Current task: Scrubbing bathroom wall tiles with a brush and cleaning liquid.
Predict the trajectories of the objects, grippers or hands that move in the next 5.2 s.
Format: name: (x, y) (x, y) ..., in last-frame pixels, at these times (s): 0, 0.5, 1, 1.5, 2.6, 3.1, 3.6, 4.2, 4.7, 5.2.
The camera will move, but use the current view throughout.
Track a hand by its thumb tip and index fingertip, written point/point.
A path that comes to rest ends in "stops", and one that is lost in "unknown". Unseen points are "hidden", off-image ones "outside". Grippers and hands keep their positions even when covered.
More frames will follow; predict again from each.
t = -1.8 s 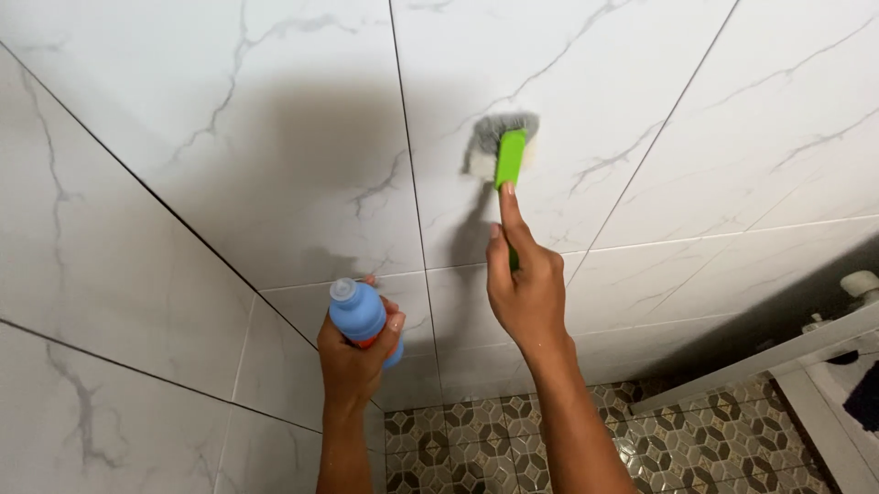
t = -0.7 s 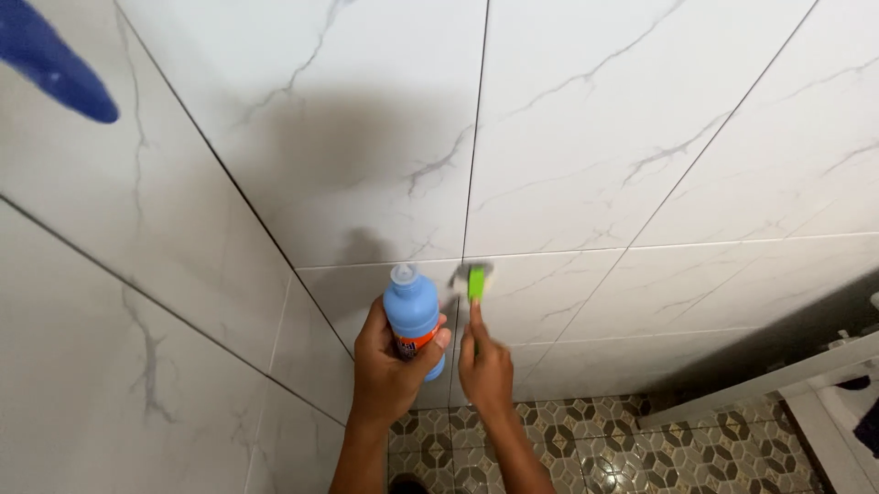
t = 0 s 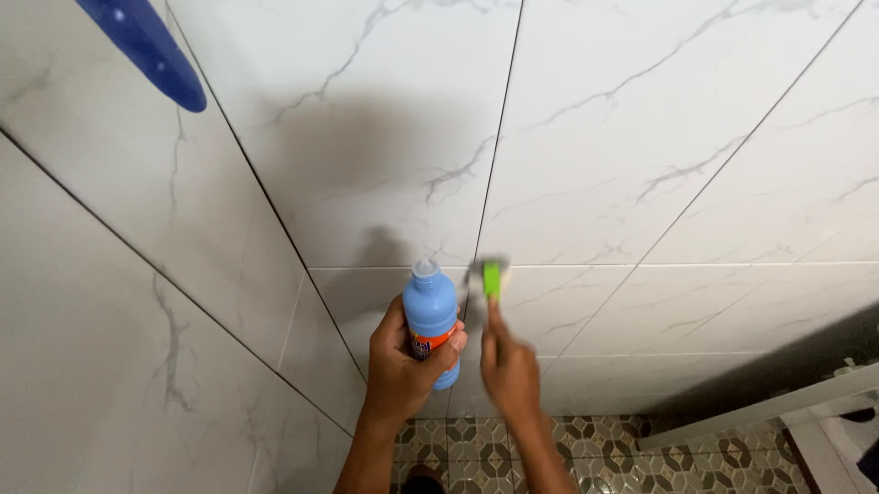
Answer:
green scrub brush: (493, 302) (482, 323) (514, 221) (519, 203) (481, 326) (503, 230) (552, 178) (497, 228) (470, 315) (495, 224)
blue cleaner bottle with orange label: (433, 325) (430, 325) (422, 324) (413, 313) (415, 314) (428, 323) (433, 318) (434, 326) (420, 338) (426, 315)
left hand: (459, 336)/(441, 303) (458, 337)/(439, 302) (447, 332)/(430, 300) (438, 320)/(422, 291) (439, 319)/(424, 293) (453, 328)/(436, 299) (456, 324)/(439, 293) (461, 333)/(444, 304) (447, 344)/(432, 318) (456, 321)/(435, 288)
right hand: (488, 330)/(493, 296) (478, 348)/(486, 316) (501, 264)/(514, 225) (504, 251)/(519, 208) (477, 356)/(486, 319) (493, 277)/(507, 231) (541, 233)/(559, 186) (501, 281)/(505, 237) (471, 351)/(476, 312) (495, 276)/(500, 229)

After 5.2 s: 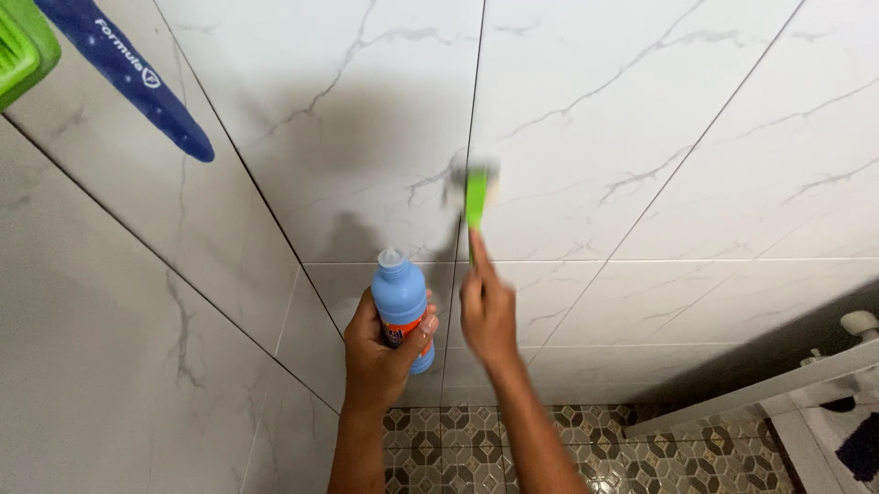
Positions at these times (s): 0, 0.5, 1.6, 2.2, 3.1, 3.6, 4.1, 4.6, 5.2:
green scrub brush: (474, 225) (494, 178) (468, 285) (471, 309) (527, 174) (508, 270) (505, 323) (529, 221) (545, 171)
blue cleaner bottle with orange label: (404, 312) (396, 281) (395, 243) (399, 247) (408, 304) (413, 305) (431, 298) (458, 306) (450, 314)
left hand: (432, 317)/(412, 286) (421, 286)/(405, 258) (409, 241)/(404, 226) (414, 243)/(409, 230) (421, 298)/(418, 284) (428, 303)/(429, 290) (446, 293)/(440, 278) (474, 303)/(465, 286) (461, 309)/(457, 295)
right hand: (474, 275)/(478, 230) (487, 241)/(499, 188) (464, 324)/(475, 280) (470, 339)/(478, 301) (510, 235)/(525, 186) (503, 304)/(511, 270) (505, 339)/(516, 304) (520, 269)/(536, 221) (546, 240)/(523, 250)

